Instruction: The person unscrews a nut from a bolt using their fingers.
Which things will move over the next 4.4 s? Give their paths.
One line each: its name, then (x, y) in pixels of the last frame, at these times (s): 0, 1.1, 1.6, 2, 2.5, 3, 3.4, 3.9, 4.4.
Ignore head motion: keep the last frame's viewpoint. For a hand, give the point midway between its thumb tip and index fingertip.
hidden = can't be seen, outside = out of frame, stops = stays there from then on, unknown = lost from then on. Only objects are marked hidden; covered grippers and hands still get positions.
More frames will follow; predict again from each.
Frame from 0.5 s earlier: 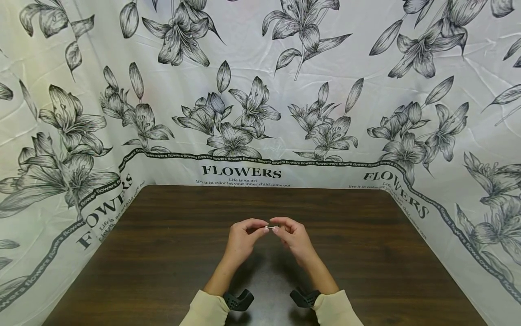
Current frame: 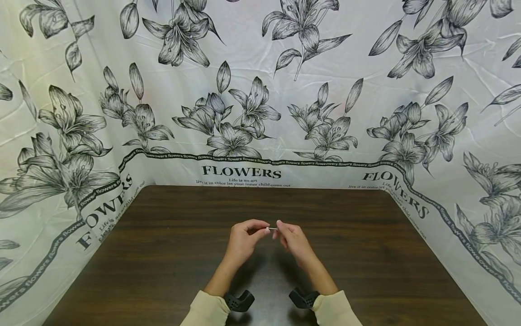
small silver bolt: (272, 229) (270, 228) (270, 228) (270, 228) (268, 232) (266, 239) (265, 243) (261, 244) (260, 244)
small metal nut: hidden (273, 228) (274, 228) (275, 228) (277, 233) (281, 240) stops
left hand: (264, 230) (262, 230) (262, 229) (261, 230) (259, 233) (257, 240) (256, 243) (253, 243) (251, 245)
right hand: (271, 232) (268, 231) (267, 231) (268, 231) (269, 236) (273, 243) stops

